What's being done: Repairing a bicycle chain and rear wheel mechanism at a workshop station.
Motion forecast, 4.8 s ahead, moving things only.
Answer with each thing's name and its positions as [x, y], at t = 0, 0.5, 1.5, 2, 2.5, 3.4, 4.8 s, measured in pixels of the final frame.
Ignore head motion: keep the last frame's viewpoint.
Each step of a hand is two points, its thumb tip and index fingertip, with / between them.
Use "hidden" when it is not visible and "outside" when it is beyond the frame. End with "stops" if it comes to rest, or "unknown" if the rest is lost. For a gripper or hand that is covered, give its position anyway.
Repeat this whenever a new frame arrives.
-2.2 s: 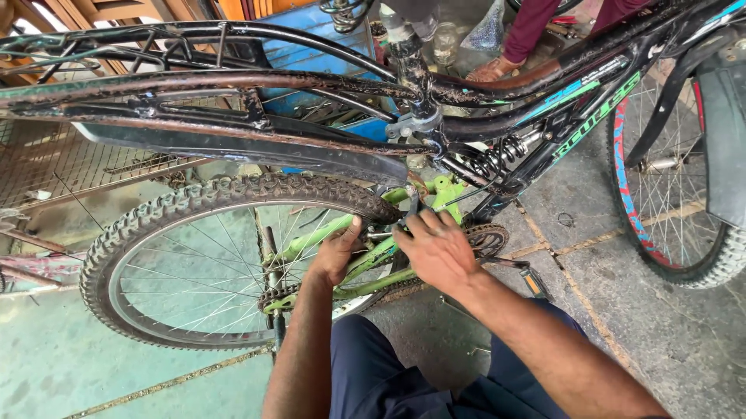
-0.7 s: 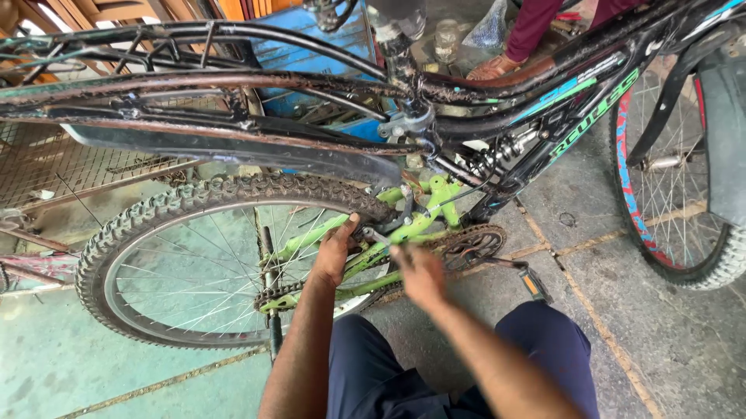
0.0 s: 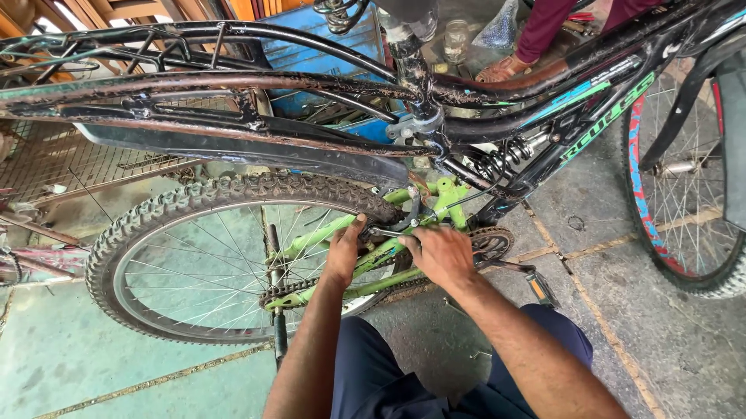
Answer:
silver combination spanner: [396, 234] [389, 250] [403, 246] [624, 320] hidden hidden [464, 319]
left hand: [360, 217]/[362, 224] [358, 217]/[353, 224] [361, 227]/[364, 233] [372, 235]/[368, 231] [386, 239]/[368, 241] [368, 252]/[349, 240] [359, 217]/[356, 212]
right hand: [400, 240]/[415, 235] [395, 252]/[393, 260] [411, 249]/[423, 244] [618, 326]/[626, 337] [558, 327]/[566, 332] [399, 178]/[400, 169] [560, 325]/[541, 316]

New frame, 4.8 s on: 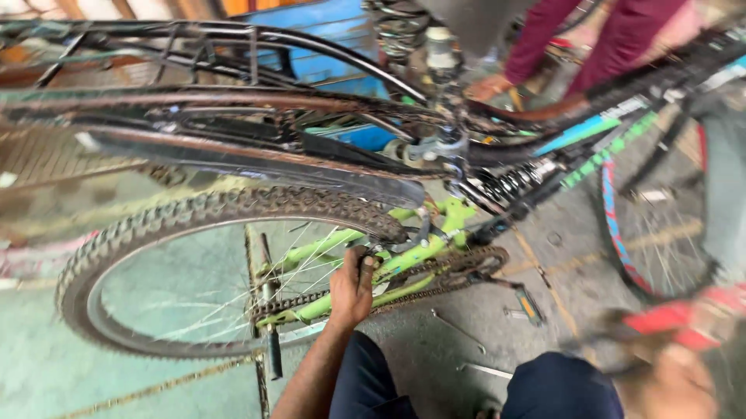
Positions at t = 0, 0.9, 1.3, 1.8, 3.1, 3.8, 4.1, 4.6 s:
red-handled slip-joint pliers: [664, 322] [404, 318] [398, 319] [404, 313] [405, 316] [404, 317] [402, 314] [399, 309]
left hand: [370, 258]/[363, 250] [386, 312]/[383, 298] [371, 294]/[397, 295] [405, 289]/[415, 283] [395, 286]/[420, 287] [396, 287]/[425, 296] [390, 276]/[418, 288] [387, 286]/[417, 281]
right hand: [594, 379]/[574, 370] [427, 357]/[419, 326] [412, 372]/[423, 364] [432, 344]/[424, 305] [431, 372]/[421, 319] [436, 375]/[417, 323] [413, 364]/[416, 307] [409, 389]/[435, 306]

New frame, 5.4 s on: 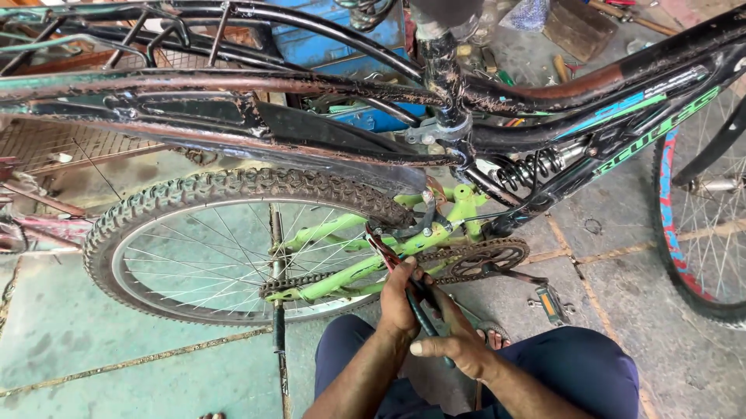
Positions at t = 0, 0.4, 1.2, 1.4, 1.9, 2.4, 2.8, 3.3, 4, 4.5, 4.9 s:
silver combination spanner: hidden hidden hidden hidden hidden hidden [424, 322] [387, 252] [395, 255] [405, 256] [415, 260]
red-handled slip-joint pliers: [404, 279] [406, 281] [413, 257] [434, 254] [449, 302] [405, 330] stops
left hand: [407, 259]/[417, 274] [405, 264]/[418, 268] [370, 233]/[369, 221] [374, 237]/[372, 223] [377, 231]/[373, 232] [354, 232]/[366, 233] [368, 239]/[373, 232] [365, 242]/[372, 243] [363, 239]/[373, 239] [362, 241]/[373, 241] [371, 241]/[374, 242]
right hand: [420, 347]/[429, 282] [410, 347]/[434, 280] [439, 321]/[437, 308] [475, 324]/[476, 291] [446, 334]/[453, 331] [471, 347]/[474, 346] [414, 323]/[416, 319] [386, 256]/[377, 260] [392, 262]/[393, 262] [397, 256]/[408, 272] [413, 270]/[433, 263]

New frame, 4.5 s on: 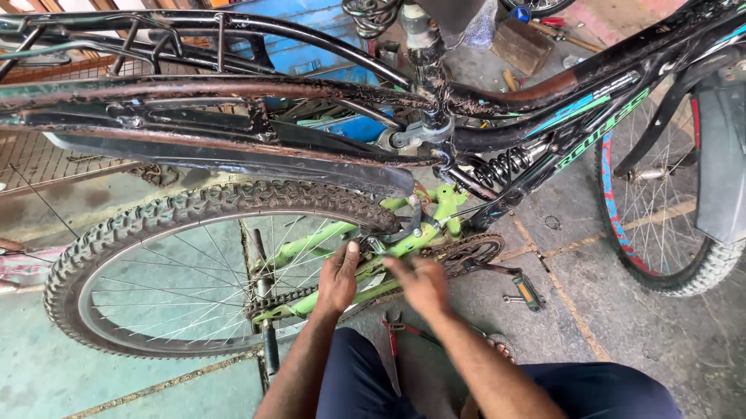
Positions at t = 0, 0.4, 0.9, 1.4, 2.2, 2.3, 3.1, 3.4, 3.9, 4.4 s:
silver combination spanner: [396, 257] [406, 261] [383, 262] [381, 268] [445, 294] [429, 288] [469, 224] [455, 225] [400, 240] [457, 232]
left hand: [355, 244]/[363, 245] [363, 244]/[364, 246] [363, 252]/[366, 247] [361, 256]/[363, 244] [374, 246]/[368, 252] [374, 246]/[370, 251] [371, 245]/[369, 250] stops
right hand: [389, 258]/[400, 274] [407, 270]/[424, 263] [381, 268]/[390, 265] [378, 277]/[389, 280] [457, 297]/[450, 283] [445, 307]/[440, 298] [453, 217]/[448, 213] [442, 219]/[437, 213] [396, 235]/[387, 239] [441, 221]/[435, 225]

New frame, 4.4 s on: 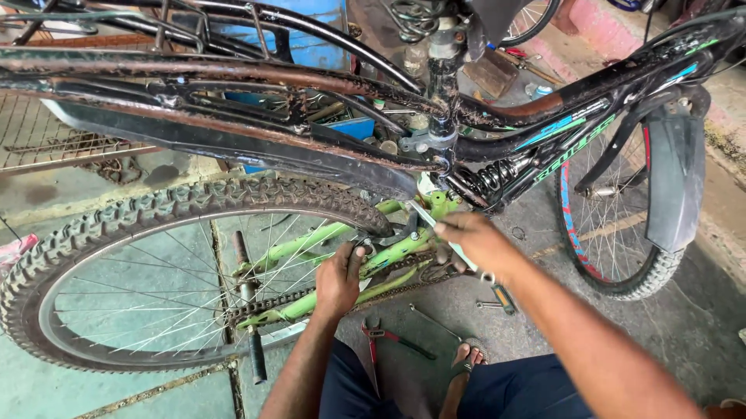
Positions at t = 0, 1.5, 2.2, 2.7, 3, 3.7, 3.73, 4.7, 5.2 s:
silver combination spanner: [451, 241] [453, 237] [392, 250] [407, 249] [413, 256] [414, 286] [414, 291] [396, 275] [382, 280]
left hand: [362, 250]/[357, 258] [363, 249]/[362, 253] [363, 247]/[363, 252] [366, 247]/[362, 248] [368, 247]/[364, 250] [366, 245]/[367, 244] [365, 244]/[367, 243] [361, 234]/[376, 241] [360, 235]/[375, 245]
right hand: [437, 230]/[430, 234] [441, 222]/[436, 240] [402, 227]/[390, 235] [404, 233]/[394, 239] [407, 240]/[396, 247] [414, 294]/[409, 288] [412, 296]/[408, 286] [403, 275]/[396, 278] [391, 261]/[392, 266]

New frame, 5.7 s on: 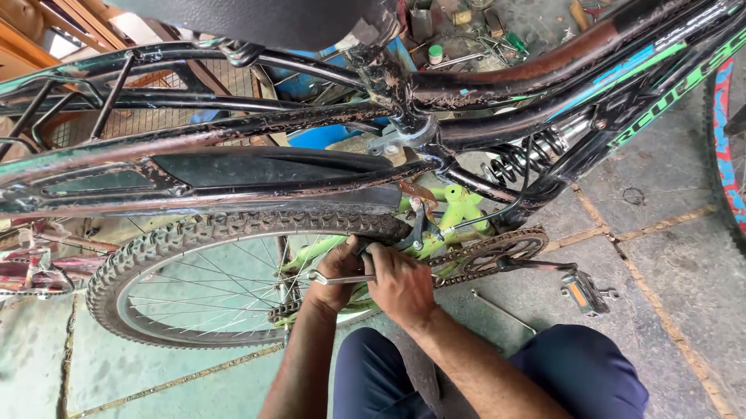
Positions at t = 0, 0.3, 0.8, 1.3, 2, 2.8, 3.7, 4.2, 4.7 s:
silver combination spanner: [353, 279] [354, 273] [355, 272] [353, 276] [356, 271] [353, 274] [353, 277] [353, 274] [372, 279]
left hand: [350, 238]/[375, 240] [351, 237]/[372, 242] [350, 238]/[370, 245] [346, 240]/[357, 254] [347, 238]/[366, 251] [348, 238]/[366, 252] [352, 235]/[376, 249] [352, 234]/[374, 251] [351, 234]/[377, 245]
right hand: [370, 255]/[373, 247] [368, 252]/[375, 249] [366, 253]/[374, 251] [364, 256]/[372, 254] [367, 252]/[375, 249] [367, 251]/[377, 255] [368, 254]/[379, 254] [383, 254]/[385, 257] [380, 272]/[392, 272]

